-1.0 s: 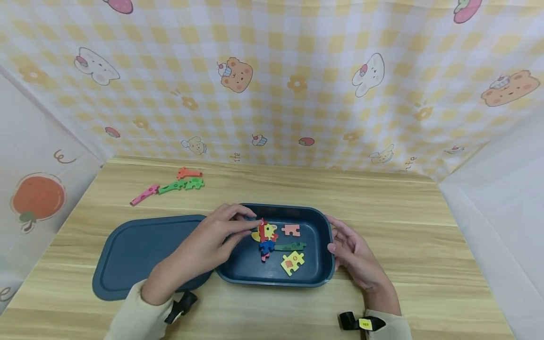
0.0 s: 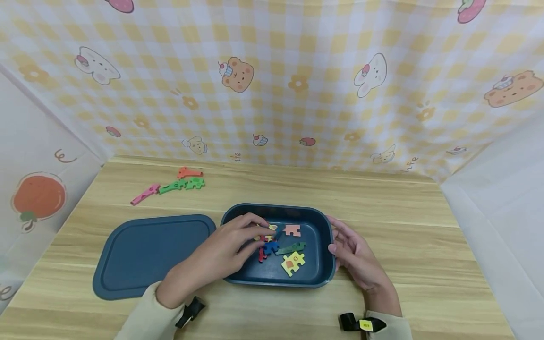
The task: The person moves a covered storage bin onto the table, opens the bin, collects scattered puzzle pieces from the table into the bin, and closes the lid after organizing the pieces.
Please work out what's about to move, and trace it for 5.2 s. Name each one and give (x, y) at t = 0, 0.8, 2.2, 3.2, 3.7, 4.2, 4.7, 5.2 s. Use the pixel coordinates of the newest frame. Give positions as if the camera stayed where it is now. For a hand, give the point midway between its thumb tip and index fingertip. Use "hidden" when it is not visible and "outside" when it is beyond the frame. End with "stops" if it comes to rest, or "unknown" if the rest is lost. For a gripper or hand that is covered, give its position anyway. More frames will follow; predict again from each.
square green puzzle piece: (196, 183) (196, 183) (200, 184) (201, 187) (196, 186) (194, 190) (198, 193) (207, 197)
left hand: (266, 242) (252, 225) (203, 183) (201, 188) (197, 187) (194, 190) (200, 193) (210, 198)

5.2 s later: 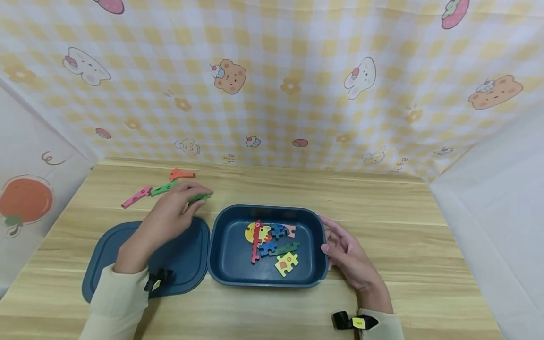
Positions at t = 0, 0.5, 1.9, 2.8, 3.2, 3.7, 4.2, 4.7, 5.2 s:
square green puzzle piece: (200, 198) (206, 204) (251, 239) (257, 242) (258, 246) (238, 253) stops
left hand: (203, 199) (211, 205) (256, 245) (260, 246) (260, 244) (250, 230) (201, 197) (184, 188) (179, 182)

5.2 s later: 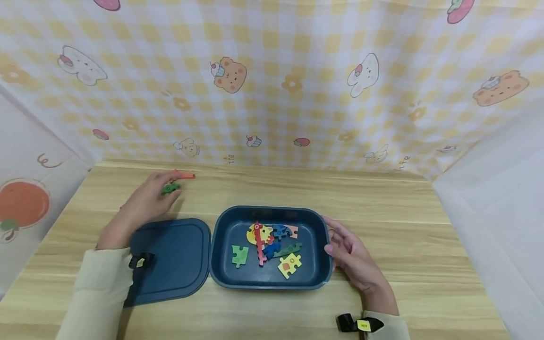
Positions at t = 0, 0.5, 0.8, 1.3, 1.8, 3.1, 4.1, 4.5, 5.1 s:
long green puzzle piece: (170, 188) (170, 190) (168, 193) (173, 191) (173, 189) (205, 197) (240, 220) (258, 234) (267, 244)
left hand: (179, 184) (172, 190) (171, 196) (169, 191) (169, 188) (203, 199) (237, 221) (254, 235) (265, 243)

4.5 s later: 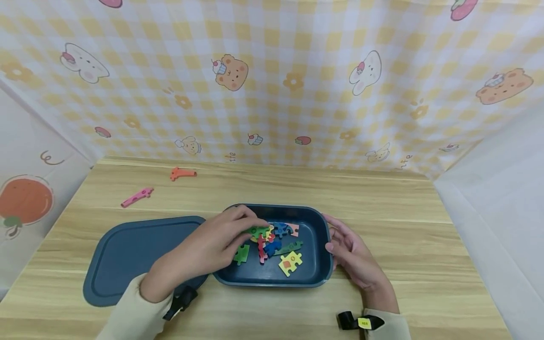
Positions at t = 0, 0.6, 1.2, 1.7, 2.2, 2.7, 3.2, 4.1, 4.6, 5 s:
long green puzzle piece: (259, 232) (268, 242) (253, 236) (239, 232) stops
left hand: (255, 233) (266, 241) (264, 235) (221, 205) (157, 189) (135, 194) (140, 193) (137, 196) (141, 194) (135, 193)

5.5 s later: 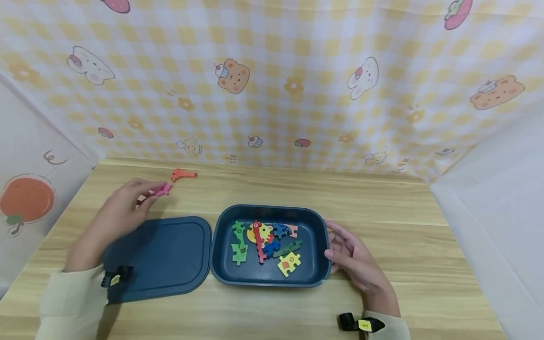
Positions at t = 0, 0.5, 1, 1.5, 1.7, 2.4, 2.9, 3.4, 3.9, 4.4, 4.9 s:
long pink puzzle piece: (162, 191) (187, 195) (210, 205) (235, 216) (246, 218) (264, 234) (266, 238) (265, 240) (270, 243) stops
left hand: (156, 193) (183, 198) (207, 207) (230, 217) (240, 220) (254, 233) (259, 237) (259, 236) (247, 222) (212, 196) (197, 179)

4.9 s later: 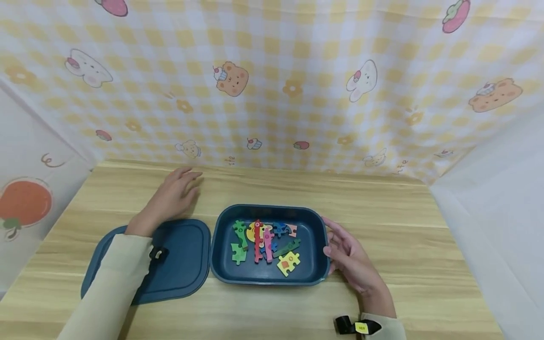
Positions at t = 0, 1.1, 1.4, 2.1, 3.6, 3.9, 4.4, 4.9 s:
long orange puzzle piece: hidden (186, 180) (185, 182) (184, 187) (211, 190) (222, 197) (250, 217) (267, 236)
left hand: (195, 181) (187, 182) (185, 183) (185, 186) (210, 192) (219, 199) (245, 219) (264, 237)

